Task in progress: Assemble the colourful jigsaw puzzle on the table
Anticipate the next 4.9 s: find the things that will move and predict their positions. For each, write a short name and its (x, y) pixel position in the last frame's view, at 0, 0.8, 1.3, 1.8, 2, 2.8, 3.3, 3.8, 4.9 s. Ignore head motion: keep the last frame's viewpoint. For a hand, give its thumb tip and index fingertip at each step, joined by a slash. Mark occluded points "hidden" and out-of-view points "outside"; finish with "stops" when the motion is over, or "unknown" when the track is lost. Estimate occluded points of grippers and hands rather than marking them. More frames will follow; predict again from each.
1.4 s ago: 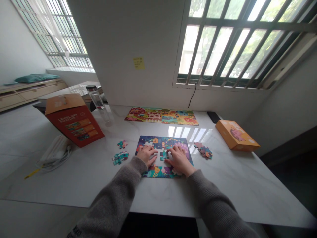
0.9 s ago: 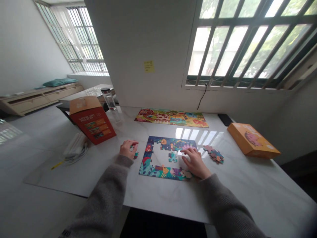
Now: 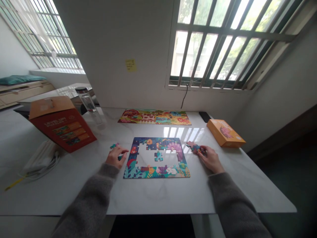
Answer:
teal puzzle piece with dark markings: (158, 157) (158, 157) (158, 157) (158, 157) (158, 157) (158, 157) (158, 157) (159, 147) (171, 143)
teal puzzle piece: hidden hidden hidden hidden hidden (117, 159) (143, 159) (144, 157) (158, 152)
dark puzzle piece: (202, 150) (214, 149) (211, 149) (199, 152) hidden hidden hidden hidden hidden
left hand: (125, 152)/(128, 152) (126, 153)/(129, 153) (126, 153)/(129, 153) (113, 155)/(115, 152) (110, 166)/(110, 155) (114, 163)/(114, 157) (137, 163)/(140, 156) (140, 162)/(142, 156) (152, 155)/(153, 148)
right hand: (199, 152)/(200, 148) (208, 149)/(211, 144) (213, 147)/(212, 149) (199, 153)/(198, 150) (196, 153)/(195, 149) (194, 153)/(192, 148) (165, 158)/(163, 154) (163, 147)/(164, 147) (159, 157)/(157, 146)

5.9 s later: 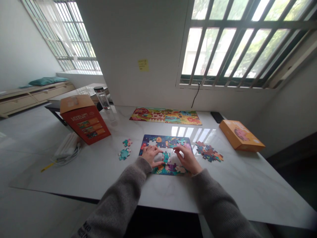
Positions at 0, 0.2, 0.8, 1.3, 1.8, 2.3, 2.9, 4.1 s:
left hand: (163, 163)/(162, 153) (162, 163)/(162, 154) (162, 161)/(163, 154) (163, 167)/(167, 165) (162, 168)/(166, 165) (163, 168)/(165, 166) (159, 162)/(162, 163) (128, 156)/(127, 148)
right hand: (177, 152)/(173, 150) (176, 153)/(172, 152) (169, 164)/(166, 162) (170, 163)/(167, 162) (172, 158)/(168, 154) (172, 159)/(169, 156) (178, 165)/(170, 166) (174, 165)/(169, 165)

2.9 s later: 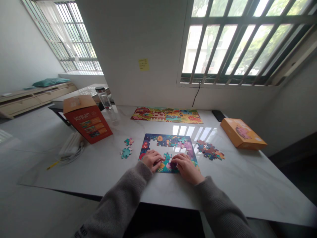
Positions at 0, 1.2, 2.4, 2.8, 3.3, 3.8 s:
teal-green puzzle piece: hidden (127, 153) (171, 151) (167, 155) (170, 156) (173, 158)
left hand: (160, 161)/(163, 161) (129, 155)/(128, 147) (164, 155)/(165, 147) (166, 151)/(162, 149) (163, 151)/(164, 150) (164, 161)/(169, 162)
right hand: (179, 164)/(170, 164) (174, 163)/(170, 163) (174, 150)/(176, 150) (170, 157)/(171, 155) (173, 161)/(171, 153) (177, 162)/(176, 159)

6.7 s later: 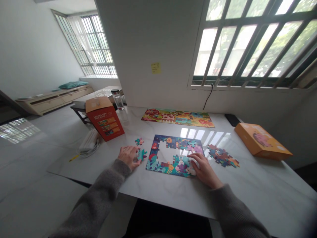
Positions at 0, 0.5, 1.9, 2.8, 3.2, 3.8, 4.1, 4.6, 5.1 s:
teal puzzle piece with white patch: (142, 155) (177, 157) (181, 159) (194, 162) (197, 165) (192, 162) stops
left hand: (139, 159)/(140, 150) (174, 163)/(173, 156) (176, 157)/(174, 158) (190, 172)/(194, 168) (191, 175)/(194, 168) (144, 146)/(146, 142) (140, 144)/(138, 139) (138, 146)/(138, 140) (145, 144)/(142, 140)
right hand: (191, 160)/(187, 158) (181, 157)/(179, 151) (184, 165)/(182, 156) (199, 167)/(194, 164) (206, 163)/(201, 161) (204, 164)/(200, 161) (204, 164)/(200, 160) (205, 164)/(202, 153) (205, 160)/(204, 150)

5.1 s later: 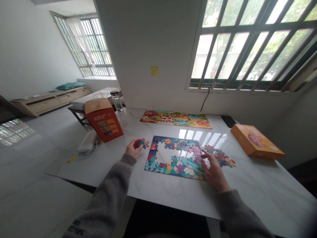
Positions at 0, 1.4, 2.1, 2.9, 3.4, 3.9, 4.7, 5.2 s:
pink and teal puzzle piece: (143, 143) (173, 158) (192, 156) stops
left hand: (144, 145)/(142, 141) (170, 155)/(170, 152) (168, 155)/(169, 152) (183, 159)/(186, 157) (191, 158)/(192, 155) (191, 158)/(193, 155) (176, 150)/(179, 148) (167, 148)/(169, 148)
right hand: (203, 160)/(201, 151) (175, 163)/(172, 155) (196, 159)/(192, 153) (202, 160)/(196, 158) (201, 161)/(194, 159) (202, 161)/(194, 157) (201, 161)/(194, 158) (219, 159)/(218, 153)

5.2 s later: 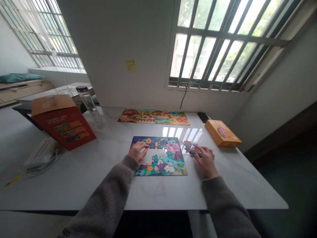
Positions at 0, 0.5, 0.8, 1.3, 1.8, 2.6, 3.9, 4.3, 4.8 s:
teal puzzle piece with dark markings: (170, 141) (170, 141) (170, 141) (170, 141) (170, 141) (170, 141) hidden (171, 140) (161, 143)
dark multicoloured puzzle piece: (194, 152) (193, 154) (188, 159) hidden hidden hidden hidden hidden hidden
blue and orange puzzle piece: hidden hidden hidden hidden (188, 148) (168, 149) (135, 146) (134, 147) (117, 143)
left hand: (146, 148)/(149, 148) (139, 143)/(142, 143) (139, 143)/(141, 143) (141, 145)/(144, 144) (143, 146)/(146, 146) (150, 152)/(152, 148) (138, 147)/(138, 141) (139, 148)/(138, 142) (119, 145)/(115, 142)
right hand: (195, 152)/(194, 148) (196, 153)/(196, 153) (190, 157)/(187, 156) (188, 158)/(185, 154) (188, 152)/(186, 143) (170, 146)/(172, 147) (172, 146)/(171, 143) (171, 143)/(174, 140) (163, 143)/(163, 139)

